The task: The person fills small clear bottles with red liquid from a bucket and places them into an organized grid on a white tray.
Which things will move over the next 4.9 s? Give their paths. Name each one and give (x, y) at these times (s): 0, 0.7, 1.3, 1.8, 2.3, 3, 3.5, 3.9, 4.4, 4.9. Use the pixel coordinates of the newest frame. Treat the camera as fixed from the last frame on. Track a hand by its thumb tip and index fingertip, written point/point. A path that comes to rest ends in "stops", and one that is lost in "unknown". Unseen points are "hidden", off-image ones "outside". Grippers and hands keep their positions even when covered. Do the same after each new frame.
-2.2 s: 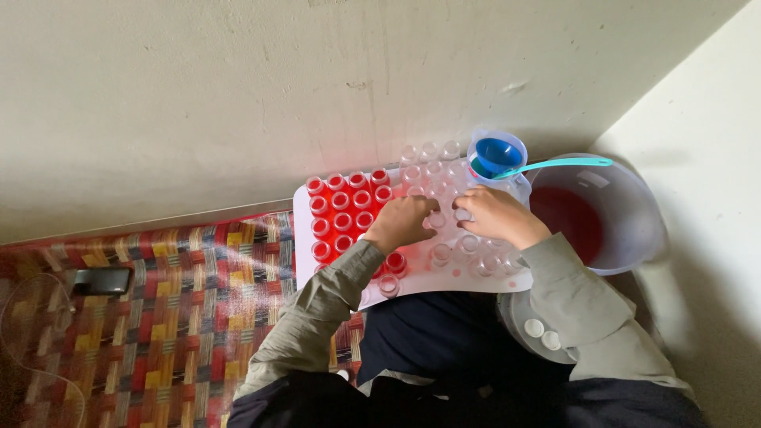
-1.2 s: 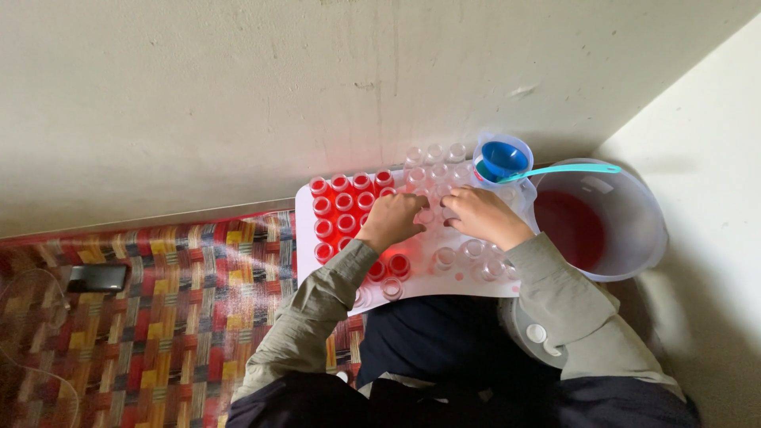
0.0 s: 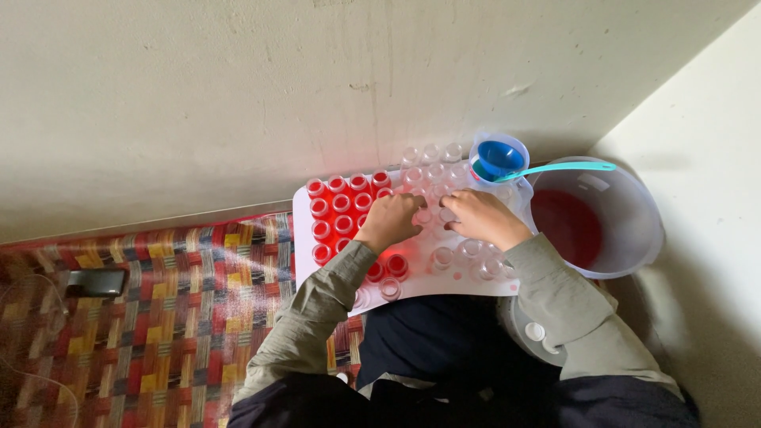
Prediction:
small clear bottle: (441, 257) (441, 257) (441, 257) (441, 257) (444, 256) (436, 248) (421, 239) stops
small clear bottle: (470, 248) (470, 248) (470, 248) (470, 248) (473, 242) (472, 214) stops
small clear bottle: (489, 269) (489, 269) (489, 269) (489, 269) (489, 269) (489, 269) (489, 269) (485, 271) (457, 246) (451, 239)
left hand: (417, 229)/(421, 209) (422, 234)/(421, 207) (423, 231)/(423, 211) (424, 236)/(421, 207) (448, 270)/(443, 237) (435, 263)/(438, 239) (421, 254)/(421, 230) (417, 255)/(418, 232) (423, 253)/(424, 230) (423, 254)/(423, 228)
right hand: (451, 226)/(446, 209) (451, 228)/(447, 209) (450, 229)/(445, 209) (473, 234)/(473, 217) (477, 253)/(480, 238) (473, 231)/(477, 210) (473, 263)/(476, 242) (499, 284)/(492, 269) (461, 258)/(460, 248) (453, 250)/(452, 237)

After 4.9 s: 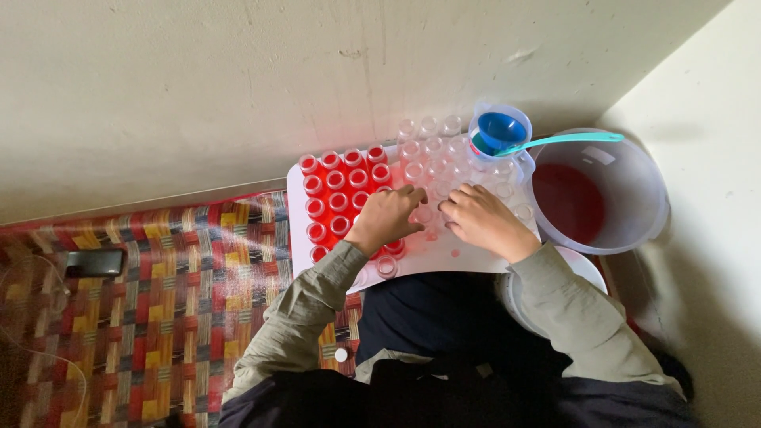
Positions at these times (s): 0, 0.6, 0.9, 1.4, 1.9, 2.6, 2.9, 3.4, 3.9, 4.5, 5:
small clear bottle: (496, 227) (496, 227) (495, 224) (480, 218) (475, 215) (477, 217) (477, 217) (477, 217) hidden hidden hidden
small clear bottle: (507, 249) (507, 249) (507, 249) (507, 249) (507, 249) (507, 249) (517, 247) (480, 251) (435, 240) (430, 241) (425, 246)
left hand: (419, 231)/(420, 204) (425, 237)/(420, 204) (432, 236)/(431, 207) (420, 232)/(417, 208) (423, 234)/(418, 207) (418, 233)/(418, 217) (437, 246)/(436, 232) (437, 238)/(436, 229) (420, 240)/(423, 232) (417, 237)/(416, 230) (401, 151)/(405, 143)
right hand: (451, 226)/(450, 213) (497, 217)/(494, 199) (500, 235)/(498, 211) (481, 226)/(479, 205) (476, 225)/(472, 200) (524, 224)/(524, 213) (516, 258)/(518, 233) (474, 263)/(477, 244) (431, 255)/(433, 232) (425, 264)/(431, 231) (465, 173)/(464, 160)

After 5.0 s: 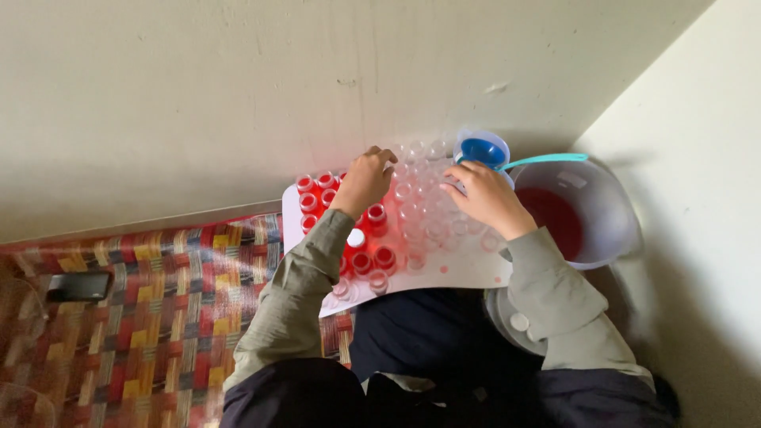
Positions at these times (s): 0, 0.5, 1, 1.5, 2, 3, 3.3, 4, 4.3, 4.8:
small clear bottle: (490, 241) (490, 241) (490, 241) (490, 241) (490, 241) (456, 257) (441, 258) stops
left hand: (390, 171)/(393, 164) (402, 158)/(400, 147) (404, 157)/(400, 148) (399, 152)/(397, 144) (414, 191)/(415, 173) (414, 273)/(414, 249) (412, 271)/(414, 248) (421, 272)/(417, 243) (423, 270)/(421, 242) (427, 269)/(424, 244)
right hand: (448, 189)/(447, 178) (409, 157)/(409, 145) (411, 156)/(412, 150) (424, 134)/(419, 132) (470, 176)/(463, 169) (454, 270)/(450, 253) (439, 268)/(434, 248) (483, 222)/(487, 204) (462, 239)/(465, 221) (456, 239)/(458, 223)

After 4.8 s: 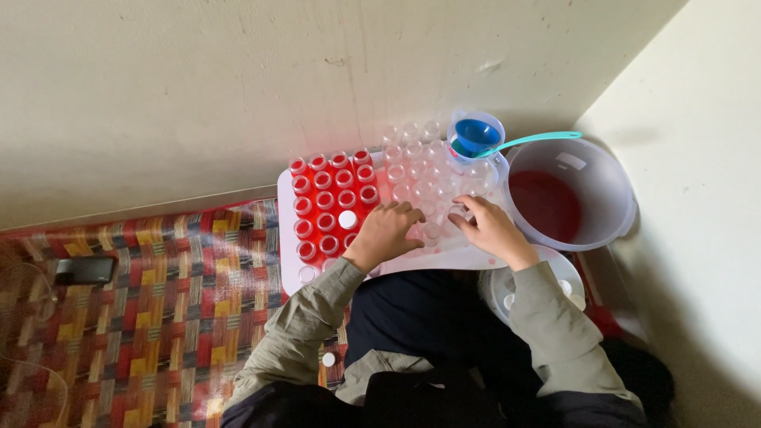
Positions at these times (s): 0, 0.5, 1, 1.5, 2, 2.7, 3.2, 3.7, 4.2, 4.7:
small clear bottle: hidden hidden (479, 202) (472, 228) (459, 232) (459, 236) (459, 236) hidden hidden hidden
left hand: (422, 248)/(419, 222) (424, 247)/(418, 222) (425, 228)/(422, 218) (421, 249)/(419, 221) (420, 251)/(420, 225) (420, 216)/(422, 198) (387, 205)/(390, 186) (330, 233)/(323, 213) (358, 257)/(351, 234) (354, 254)/(353, 235)
right hand: (450, 217)/(452, 201) (442, 222)/(448, 201) (473, 203)/(475, 182) (468, 238)/(464, 222) (454, 245)/(452, 222) (470, 194)/(490, 177) (462, 200)/(479, 187) (413, 233)/(408, 219) (385, 250)/(381, 237) (381, 242)/(376, 222)

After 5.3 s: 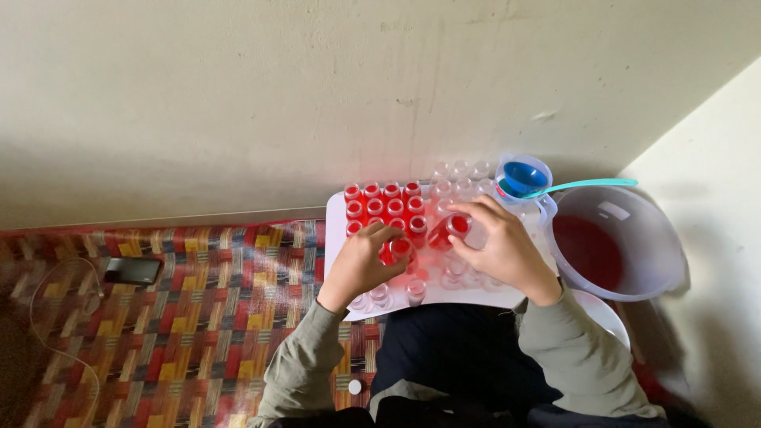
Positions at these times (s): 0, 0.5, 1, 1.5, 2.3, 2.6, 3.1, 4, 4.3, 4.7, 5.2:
small clear bottle: (449, 231) (533, 252) (651, 283) (653, 265) (658, 254) (660, 253) (669, 247) (644, 223) (633, 238) (646, 219) (589, 219)
small clear bottle: (400, 253) (482, 258) (606, 270) (609, 260) (616, 258) (623, 259) (626, 259) (624, 260) (607, 259) (616, 247) (574, 209)
left hand: (404, 262)/(403, 237) (492, 263)/(486, 217) (624, 267)/(620, 227) (626, 234)/(608, 229) (622, 227)/(597, 234) (618, 225)/(610, 236) (616, 227)/(615, 238) (609, 233)/(614, 249) (590, 238)/(599, 253) (607, 223)/(587, 214) (587, 215)/(583, 189)
right hand: (454, 241)/(448, 209) (533, 253)/(563, 208) (649, 272)/(682, 241) (644, 245)/(667, 221) (643, 236)/(655, 211) (643, 232)/(652, 209) (639, 230)/(647, 207) (634, 232)/(635, 203) (631, 243)/(622, 217) (637, 231)/(633, 206) (573, 232)/(577, 203)

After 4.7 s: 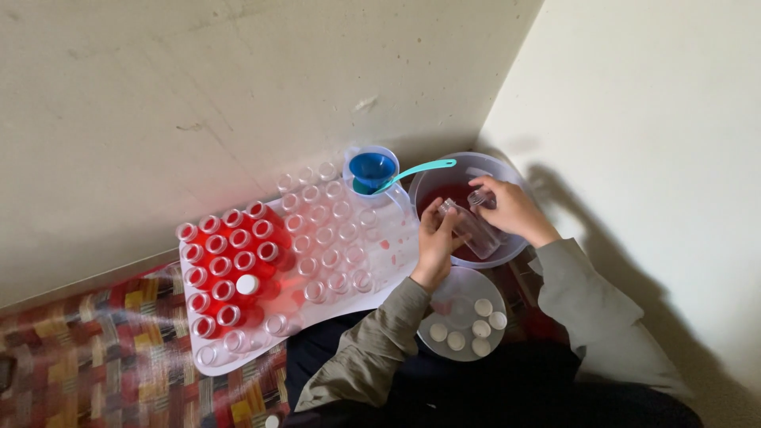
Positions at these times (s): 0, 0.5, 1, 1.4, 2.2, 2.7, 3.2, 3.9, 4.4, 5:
small clear bottle: (483, 199) (427, 214) (385, 238) (390, 240) (396, 269) (386, 273) (382, 269) (371, 279) stops
small clear bottle: (468, 228) (396, 217) (360, 240) (357, 243) (357, 293) stops
small clear bottle: (278, 325) (278, 325) (278, 325) (278, 325) (278, 325) (278, 325) (278, 325) (278, 325) (281, 330) (293, 286)
left hand: (452, 209)/(438, 200) (406, 222)/(396, 195) (368, 247)/(362, 219) (364, 248)/(357, 219) (356, 303)/(343, 288) (343, 314)/(314, 317) (336, 315)/(306, 310) (282, 347)/(258, 344) (261, 354)/(250, 345) (244, 357)/(216, 345)
right hand: (479, 212)/(471, 186) (416, 230)/(415, 199) (375, 252)/(370, 223) (385, 254)/(370, 220) (386, 289)/(393, 257) (382, 291)/(392, 256) (372, 299)/(390, 254) (305, 339)/(302, 324) (273, 341)/(257, 324) (276, 292)/(265, 273)

